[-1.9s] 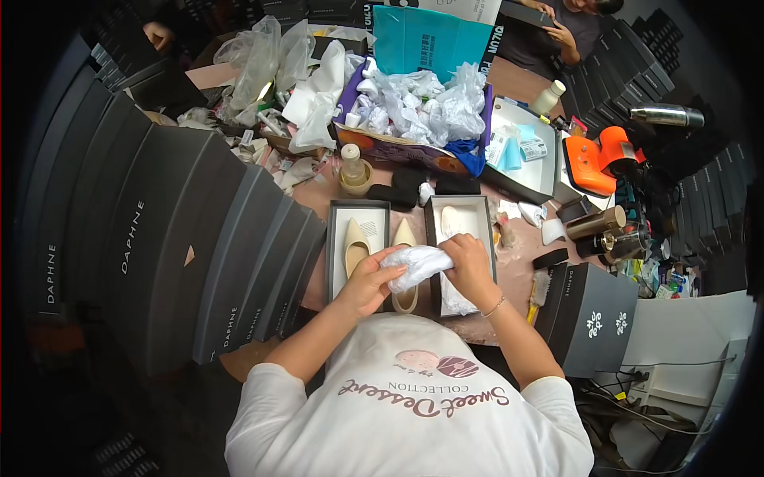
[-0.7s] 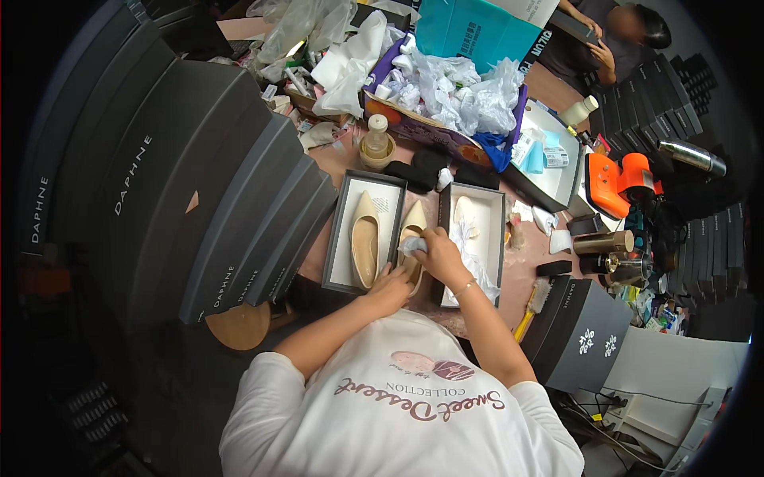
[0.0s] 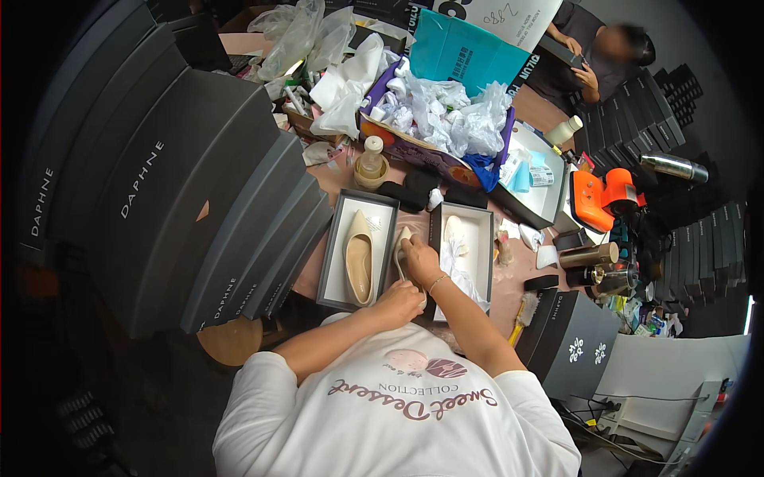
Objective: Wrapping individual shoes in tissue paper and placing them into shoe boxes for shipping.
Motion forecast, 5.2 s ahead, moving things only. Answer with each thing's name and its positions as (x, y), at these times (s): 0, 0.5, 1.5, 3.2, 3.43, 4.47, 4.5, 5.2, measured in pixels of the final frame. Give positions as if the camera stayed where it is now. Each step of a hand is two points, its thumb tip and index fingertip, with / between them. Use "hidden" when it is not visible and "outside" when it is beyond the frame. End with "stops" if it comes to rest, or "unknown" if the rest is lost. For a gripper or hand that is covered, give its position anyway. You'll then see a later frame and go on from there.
cream pointed shoe: (405, 256) (426, 264) (437, 241) stops
white tissue paper wad: (463, 272) (463, 272) (462, 271) (551, 201) (559, 169) (505, 284) (509, 287) (534, 302)
small white tissue piece: hidden hidden hidden (469, 89) (473, 177) hidden hidden hidden
open grey shoe box: (462, 260) (462, 260) (461, 263) (496, 255) stops
left hand: (422, 312)/(418, 305) (430, 324)/(431, 293) (415, 256)/(414, 238) (474, 91)/(467, 91) (474, 189)/(468, 181) (423, 244)/(438, 246) (425, 248)/(443, 249) (422, 258)/(438, 254)
right hand: (405, 260)/(405, 245) (423, 244)/(435, 222) (449, 294)/(463, 275) (496, 245)/(507, 228) (473, 229)/(481, 206) (440, 295)/(439, 274) (436, 291)/(436, 272) (478, 266)/(483, 256)

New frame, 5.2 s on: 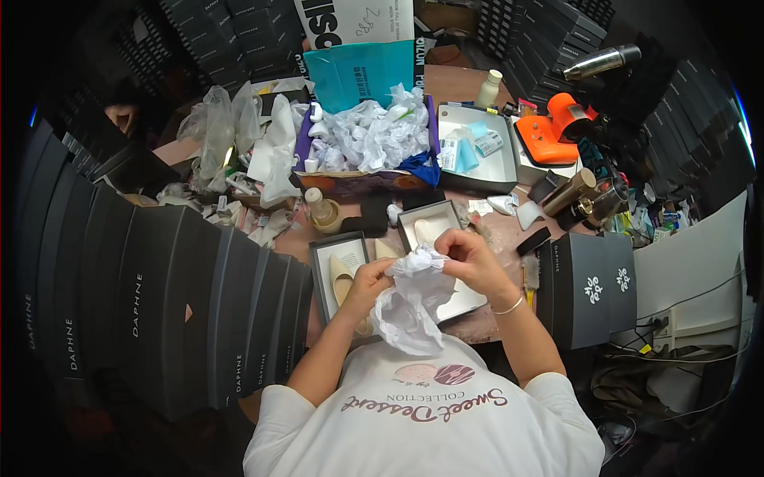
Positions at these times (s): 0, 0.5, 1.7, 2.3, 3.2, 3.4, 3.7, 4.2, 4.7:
white tissue paper wad: (412, 301) (414, 290) (441, 262) (437, 275) (445, 275) (435, 287) (426, 300) (432, 290) (425, 299)
left hand: (392, 277)/(405, 266) (396, 274)/(404, 261) (397, 255)/(398, 241) (418, 288)/(420, 267) (438, 283)/(439, 268) (426, 279)/(431, 269) (405, 278)/(424, 276) (423, 296)/(426, 287) (421, 301)/(426, 291)
right hand: (439, 263)/(440, 251) (446, 251)/(443, 235) (424, 276)/(428, 258) (459, 276)/(448, 265) (459, 269)/(462, 259) (457, 275)/(455, 260) (458, 297)/(433, 280) (442, 294)/(437, 281) (435, 313)/(425, 282)

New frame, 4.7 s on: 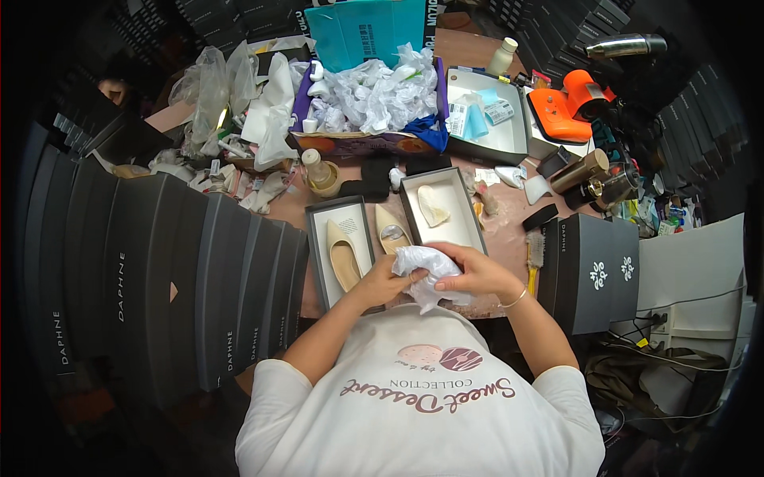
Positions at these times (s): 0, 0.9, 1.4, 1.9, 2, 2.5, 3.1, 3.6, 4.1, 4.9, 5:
white tissue paper wad: (426, 273) (413, 324) (336, 391) (335, 410) (351, 419) (391, 402) (450, 382) (419, 379) (352, 353) (333, 378) (330, 360)
round wooden stool: hidden (264, 368) (264, 368) (264, 368) (264, 368) (282, 350) (372, 361) (358, 385) hidden hidden hidden
left hand: (422, 275)/(427, 264) (423, 302)/(424, 282) (373, 345)/(366, 333) (299, 373)/(297, 369) (286, 383)/(281, 391) (302, 369)/(307, 381) (392, 382)/(394, 381) (367, 387)/(369, 388) (363, 346)/(359, 321) (358, 323)/(374, 312) (360, 322)/(376, 306)
right hand: (438, 289)/(428, 255) (429, 277)/(419, 278) (409, 358)/(400, 314) (382, 375)/(366, 361) (396, 390)/(381, 376) (426, 372)/(411, 360) (472, 345)/(457, 334) (442, 348)/(427, 332) (373, 353)/(364, 336) (368, 345)/(364, 326) (371, 331)/(363, 314)

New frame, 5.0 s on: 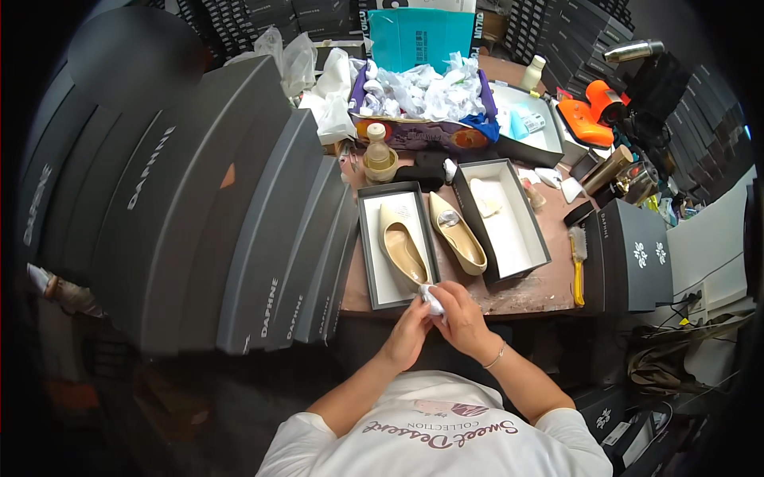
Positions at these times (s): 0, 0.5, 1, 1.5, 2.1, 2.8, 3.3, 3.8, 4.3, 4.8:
white tissue paper wad: (432, 301) (400, 245) (410, 254) (421, 266) (414, 256) (411, 233) (390, 250) stops
cream pointed shoe: (402, 246) (394, 252) (411, 290) (415, 289) (412, 284) (406, 249) (404, 264) (385, 262) stops
open grey shoe box: (501, 219) (501, 219) (501, 219) (501, 219) (501, 219) (501, 219) (489, 230) (487, 249) stops
small cream cloth: (486, 197) (486, 197) (486, 197) (486, 197) (486, 197) (478, 211) (545, 214) stops
left hand: (425, 302)/(439, 287) (402, 276)/(390, 262) (399, 289)/(399, 274) (402, 309)/(390, 281) (402, 317)/(386, 282) (394, 279)/(392, 273) (381, 293)/(385, 296) (363, 287)/(363, 281) (449, 262)/(446, 227) (424, 272)/(406, 250)
right hand: (434, 315)/(433, 287) (403, 261)/(401, 251) (406, 267)/(403, 257) (409, 288)/(426, 228) (396, 264)/(407, 229) (477, 221)/(475, 211) (514, 252)/(519, 234) (531, 189)/(530, 178) (514, 195)/(521, 185) (516, 195)/(525, 181)

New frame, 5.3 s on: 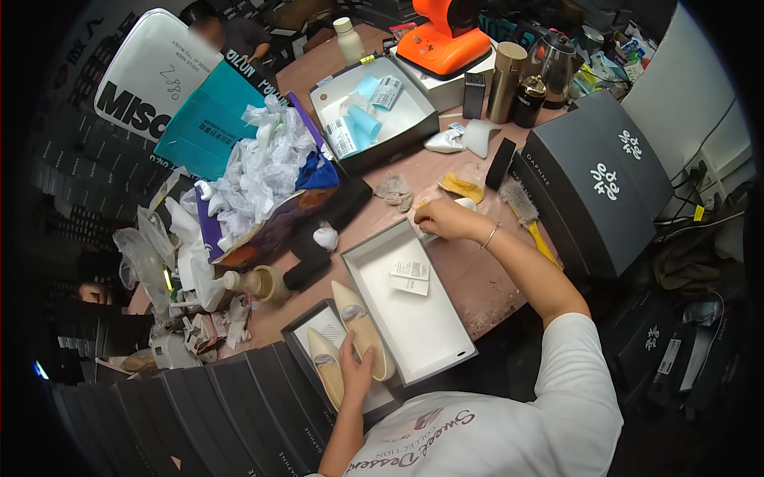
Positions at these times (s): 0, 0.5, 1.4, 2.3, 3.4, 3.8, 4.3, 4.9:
small blue and white sachet: hidden hidden (418, 234) hidden (401, 291) stops
bunch of white wrapping sheets: (192, 256) (192, 256) (192, 256) (196, 245) (148, 197) (213, 196) (211, 237) (212, 228)
left hand: (370, 350)/(353, 333) (372, 350)/(357, 332) (340, 378)/(324, 365) (357, 389)/(346, 376) (353, 387)/(344, 374) (352, 385)/(343, 372) (345, 386)/(332, 376) (302, 387)/(293, 364)
right hand: (418, 226)/(418, 221) (428, 192)/(423, 183) (425, 248)/(400, 242) (194, 251)/(195, 240) (166, 182)/(164, 177) (244, 212)/(241, 208) (215, 248)/(218, 244) (324, 385)/(316, 379)

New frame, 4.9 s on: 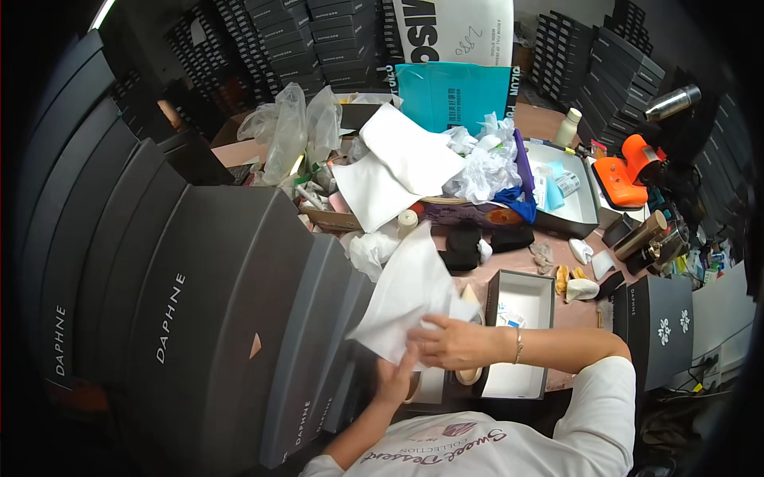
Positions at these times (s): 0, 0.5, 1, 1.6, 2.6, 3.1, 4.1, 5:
white wrapping sheet: (406, 298) (445, 357) (450, 354) (456, 351) (459, 395) (459, 420) (524, 353) (515, 376)
white wrapping sheet: hidden hidden hidden (577, 156) (440, 306) (439, 342) (411, 410) (375, 399)
left hand: (409, 350)/(397, 326) (397, 354)/(395, 344) (400, 370)/(396, 363) (407, 359)/(404, 354) (404, 336)/(406, 331) (400, 362)/(403, 346) (399, 434)/(402, 430) (335, 399)/(343, 386)
right hand: (437, 360)/(432, 351) (477, 270)/(477, 264) (560, 220)/(566, 218) (589, 137)/(586, 133) (458, 357)/(456, 349) (485, 339)/(488, 328) (528, 349)/(524, 345) (407, 389)/(410, 372)

